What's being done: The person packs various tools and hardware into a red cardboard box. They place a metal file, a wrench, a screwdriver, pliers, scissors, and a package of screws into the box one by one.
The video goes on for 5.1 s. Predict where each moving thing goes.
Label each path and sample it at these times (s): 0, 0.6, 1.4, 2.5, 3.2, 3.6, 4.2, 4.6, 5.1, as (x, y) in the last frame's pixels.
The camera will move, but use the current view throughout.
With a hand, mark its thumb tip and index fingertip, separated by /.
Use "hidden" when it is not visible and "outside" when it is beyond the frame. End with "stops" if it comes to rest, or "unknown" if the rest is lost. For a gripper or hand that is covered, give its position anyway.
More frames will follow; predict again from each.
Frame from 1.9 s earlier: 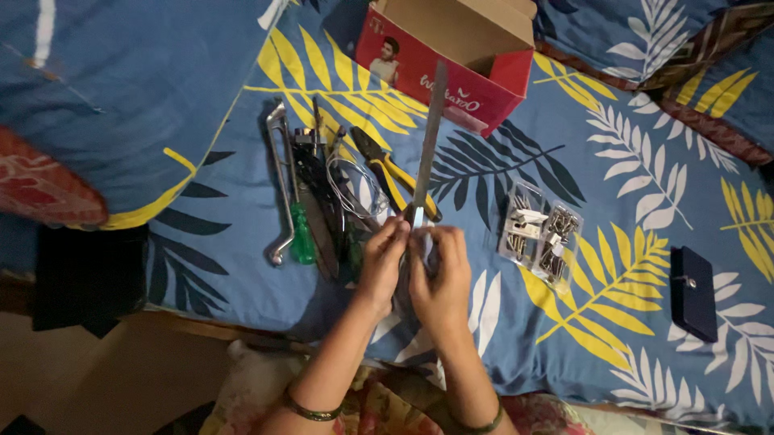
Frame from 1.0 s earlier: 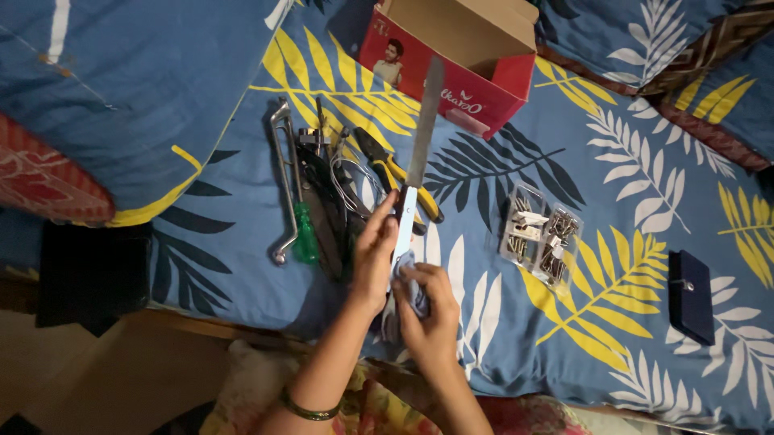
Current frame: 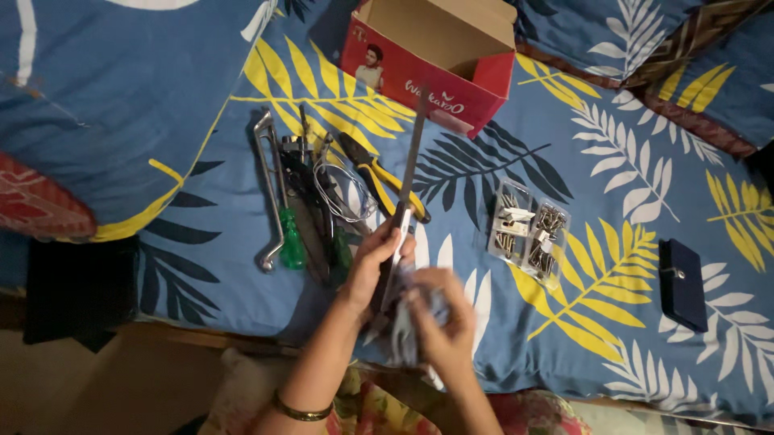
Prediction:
long knife with white handle: (405, 197) (408, 200) (364, 193) (346, 186) (301, 178) (305, 173) (335, 178) (438, 160) (589, 265)
grey-blue cloth: (411, 324) (408, 260) (593, 294) (608, 299) stops
red cardboard shoe box: (429, 60) (429, 60) (429, 60) (432, 49) (447, 113) (424, 111) (422, 112) (422, 112) (410, 120)
left hand: (397, 231)/(415, 212) (397, 244)/(419, 221) (365, 220)/(377, 197) (344, 207)/(360, 185) (301, 203)/(318, 173) (308, 201)/(324, 173) (358, 217)/(366, 189) (387, 217)/(387, 196) (396, 136)/(399, 88)
right hand: (410, 295)/(413, 280) (393, 275)/(399, 261) (593, 268)/(616, 267) (454, 92)/(460, 74) (475, 183)/(477, 178) (457, 167)/(462, 152) (370, 283)/(394, 201) (460, 237)/(476, 205) (589, 339)/(611, 317)

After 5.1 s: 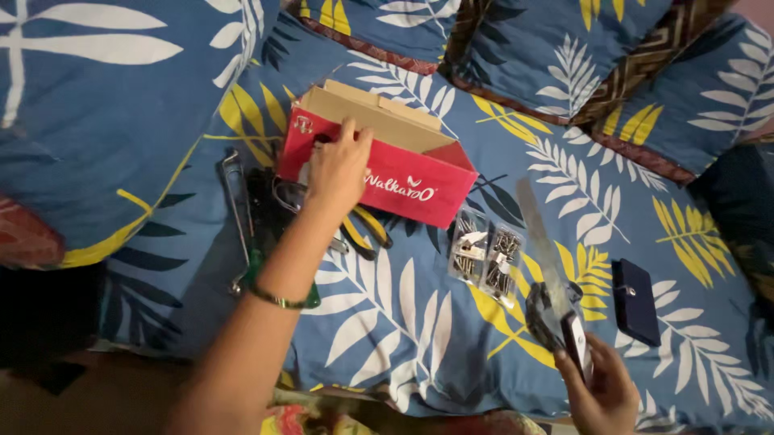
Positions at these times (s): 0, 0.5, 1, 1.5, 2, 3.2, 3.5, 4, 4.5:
long knife with white handle: (556, 284) (574, 286) (412, 289) (395, 301) (408, 307) (445, 344) (442, 323) (404, 316) (396, 307)
red cardboard shoe box: (377, 155) (416, 183) (436, 262) (423, 272) (440, 278) (452, 285) (450, 286) (448, 285) (456, 282)
left hand: (366, 169)/(365, 127) (352, 259)/(363, 248) (362, 318)/(372, 312) (370, 321)/(373, 312) (378, 329)/(382, 317) (381, 330)/(386, 317) (387, 333)/(391, 318) (383, 331)/(389, 316) (366, 303)/(359, 287)
right hand: (561, 357)/(580, 334) (596, 355)/(621, 328) (470, 336)/(469, 291) (443, 356)/(434, 306) (465, 372)/(463, 328) (520, 417)/(519, 363) (516, 391)/(504, 337) (473, 397)/(458, 332) (497, 407)/(476, 373)

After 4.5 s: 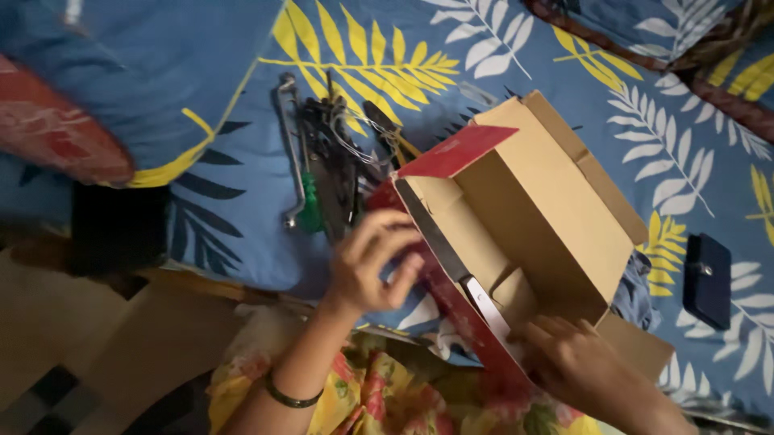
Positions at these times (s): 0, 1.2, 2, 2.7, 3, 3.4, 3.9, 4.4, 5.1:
red cardboard shoe box: (508, 242) (504, 226) stops
long screwdriver with bright green handle: (306, 169) (305, 136) (631, 263) (490, 249) (481, 247) (453, 237) stops
silver ring wrench: (291, 152) (291, 152) (291, 152) (291, 152) (291, 152) (291, 152) (282, 151) (265, 135) (438, 241)
left hand: (417, 252)/(412, 234) (326, 215)/(300, 176) (476, 318)/(480, 287) (478, 322)/(479, 306) (479, 320)/(479, 305) (446, 287)/(456, 268) (303, 196)/(276, 168) (279, 180)/(275, 181) (375, 219)/(384, 220)
right hand: (534, 371)/(516, 335) (498, 317)/(505, 290) (581, 289)/(571, 279) (506, 283)/(506, 269) (489, 287)/(487, 248) (496, 277)/(492, 241) (482, 272)/(493, 252) (478, 274)/(488, 257) (604, 286)/(630, 262)

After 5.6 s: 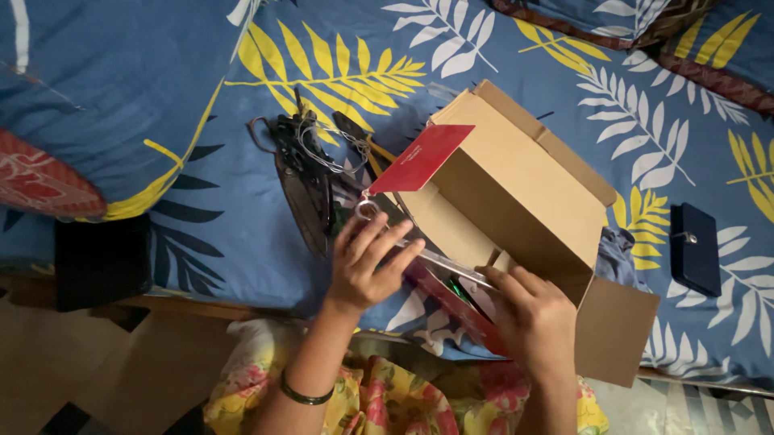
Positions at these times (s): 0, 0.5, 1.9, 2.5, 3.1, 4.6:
silver ring wrench: (441, 261) (515, 268) (422, 226) stops
curved black strip: (314, 172) (314, 172) (314, 172) (312, 174) (301, 123) (501, 208)
left hand: (408, 251)/(419, 243) (414, 250)/(406, 224) (311, 197)/(301, 182) (330, 194)/(316, 195) (302, 192)/(291, 168) (375, 252)/(366, 218)
right hand: (492, 291)/(486, 270) (560, 302)/(556, 279) (485, 281)/(486, 256) (483, 264)/(483, 253) (482, 265)/(482, 256) (564, 256)/(567, 249)

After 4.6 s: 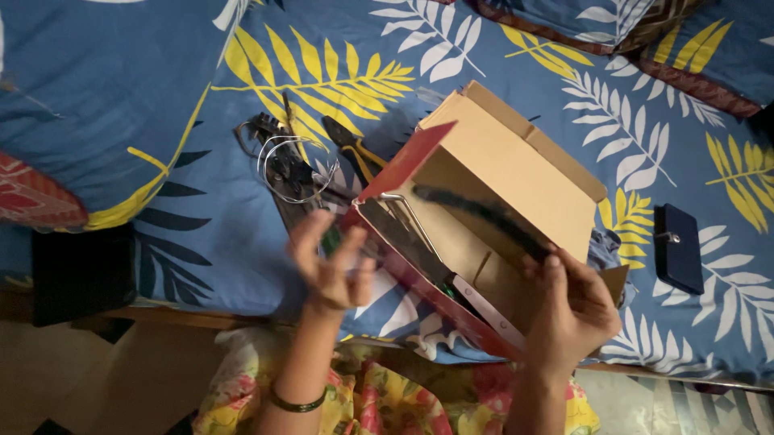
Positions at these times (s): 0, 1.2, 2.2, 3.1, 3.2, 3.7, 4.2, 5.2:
curved black strip: (490, 215) (449, 243) stops
coil of grey wire: (298, 169) (289, 174) (472, 262) (458, 243) (457, 243) (478, 264) stops
left hand: (365, 259)/(356, 225) (299, 200)/(300, 193) (451, 315)/(454, 305) (266, 210)/(249, 198) (275, 200)/(263, 182) (301, 205)/(291, 190) (274, 205)/(283, 208) (416, 267)/(413, 274)
right hand: (551, 260)/(553, 252) (491, 262)/(491, 253) (517, 261)/(503, 260) (493, 258)/(500, 244) (475, 265)/(479, 257) (483, 261)/(491, 259) (485, 259)/(492, 256) (493, 263)/(502, 254)

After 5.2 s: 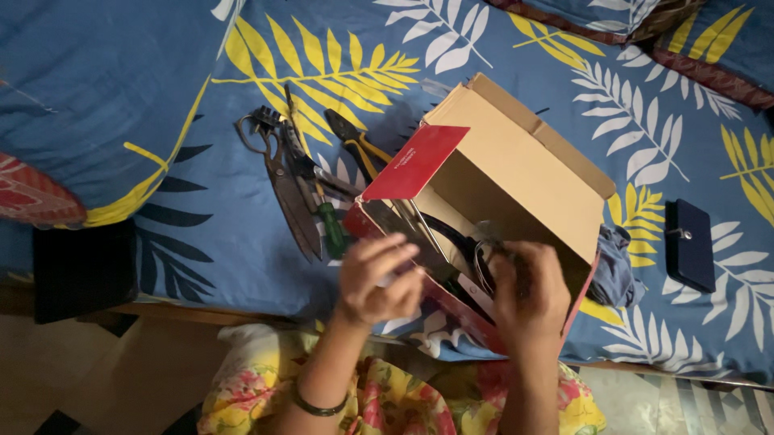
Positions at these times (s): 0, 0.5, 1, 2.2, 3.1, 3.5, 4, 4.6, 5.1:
flat dark metal file blade: (302, 216) (302, 216) (302, 216) (314, 213) (294, 188) (285, 179) (355, 247) (424, 250) (493, 236)
black strap with buckle: (300, 163) (300, 163) (300, 163) (300, 163) (314, 154) (313, 146) stops
left hand: (420, 262)/(417, 268) (256, 201)/(249, 192) (305, 206)/(302, 193) (325, 193)/(316, 183) (325, 190)/(281, 157) (272, 186)/(241, 164) (333, 240)/(326, 222) (392, 250)/(390, 233) (340, 203)/(341, 195)
right hand: (500, 257)/(509, 248) (520, 257)/(528, 250) (516, 260)/(522, 244) (489, 260)/(498, 243) (489, 260)/(503, 244) (488, 259)/(503, 242) (494, 253)/(510, 228) (455, 263)/(455, 251) (512, 232)/(507, 221)

